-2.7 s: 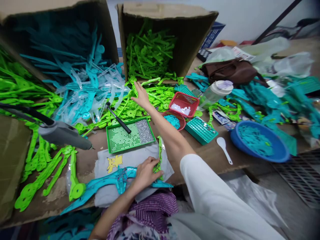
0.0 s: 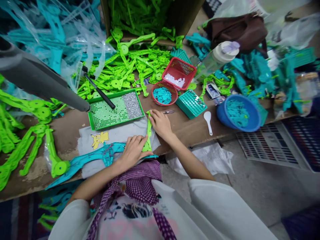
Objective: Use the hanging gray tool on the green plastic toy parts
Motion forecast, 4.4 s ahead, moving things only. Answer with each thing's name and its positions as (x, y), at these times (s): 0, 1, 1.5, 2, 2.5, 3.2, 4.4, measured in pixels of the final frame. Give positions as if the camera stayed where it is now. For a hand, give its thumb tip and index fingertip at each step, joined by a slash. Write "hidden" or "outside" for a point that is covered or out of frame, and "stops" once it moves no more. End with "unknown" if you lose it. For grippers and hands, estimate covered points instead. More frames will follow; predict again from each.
gray electric screwdriver: (42, 79) (42, 79) (42, 79) (104, 80) (123, 91) (125, 89) (164, 86)
green plastic toy arm piece: (149, 135) (148, 132) (147, 127) (147, 121) (147, 121) (147, 121) (147, 131)
left hand: (152, 153)/(148, 137) (145, 142)/(146, 135) unknown
right hand: (149, 117)/(149, 111) (149, 115)/(147, 109) (104, 99)/(108, 79) (70, 106)/(79, 101) (95, 103)/(98, 102) (96, 100)/(98, 100) (150, 89)/(149, 95)

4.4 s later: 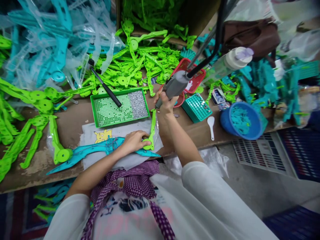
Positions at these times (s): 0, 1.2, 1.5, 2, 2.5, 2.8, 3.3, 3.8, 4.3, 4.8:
gray electric screwdriver: (174, 87) (142, 94) (141, 94) (200, 115) (195, 127) (191, 124) (181, 118) (144, 89) (144, 92) (173, 158)
green plastic toy arm piece: (152, 132) (151, 126) (151, 126) (151, 134) (151, 134) (152, 134) (152, 133) (149, 138) (148, 139) (149, 134)
right hand: (162, 90)/(158, 96) (127, 104)/(125, 101) (126, 104)/(124, 103) (179, 120)/(159, 107) (178, 131)/(168, 121) (174, 125)/(168, 120) (169, 122)/(164, 118) (130, 96)/(127, 96) (129, 98)/(127, 98) (184, 158)/(170, 139)

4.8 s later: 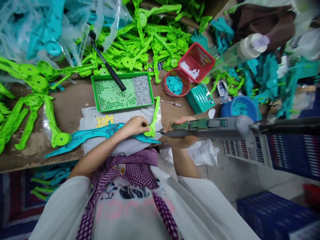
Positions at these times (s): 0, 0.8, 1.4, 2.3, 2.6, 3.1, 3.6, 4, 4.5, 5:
gray electric screwdriver: hidden (197, 147) (163, 85) hidden hidden hidden hidden hidden hidden hidden
green plastic toy arm piece: (154, 120) (155, 124) (146, 130) stops
left hand: (149, 129)/(149, 129) (149, 129)/(149, 128) (111, 135)/(112, 135) (114, 135)/(119, 132) (111, 139)/(115, 135) (116, 133)/(115, 134) (106, 128)/(106, 129) (111, 121)/(113, 122) (110, 132)/(116, 130) (109, 135)/(116, 136)
right hand: (195, 141)/(179, 124) (175, 144)/(166, 128) (140, 108)/(145, 98) (121, 127)/(117, 126) (117, 127)/(115, 127) (112, 125)/(114, 125) (115, 124)/(118, 125) (107, 137)/(107, 132) (121, 123)/(115, 118) (109, 124)/(105, 124)

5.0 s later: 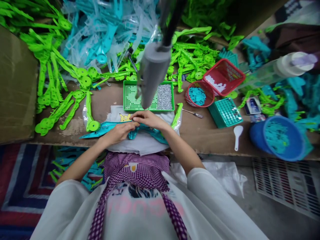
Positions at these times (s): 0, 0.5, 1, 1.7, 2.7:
left hand: (130, 129)/(136, 132) (131, 122)/(129, 122) (132, 126)/(135, 126) (130, 123)/(128, 124) (134, 129)/(136, 131)
right hand: (133, 120)/(129, 120) (138, 127)/(138, 126) (132, 136)/(130, 129) (146, 126)/(141, 122) (142, 120)/(139, 119)

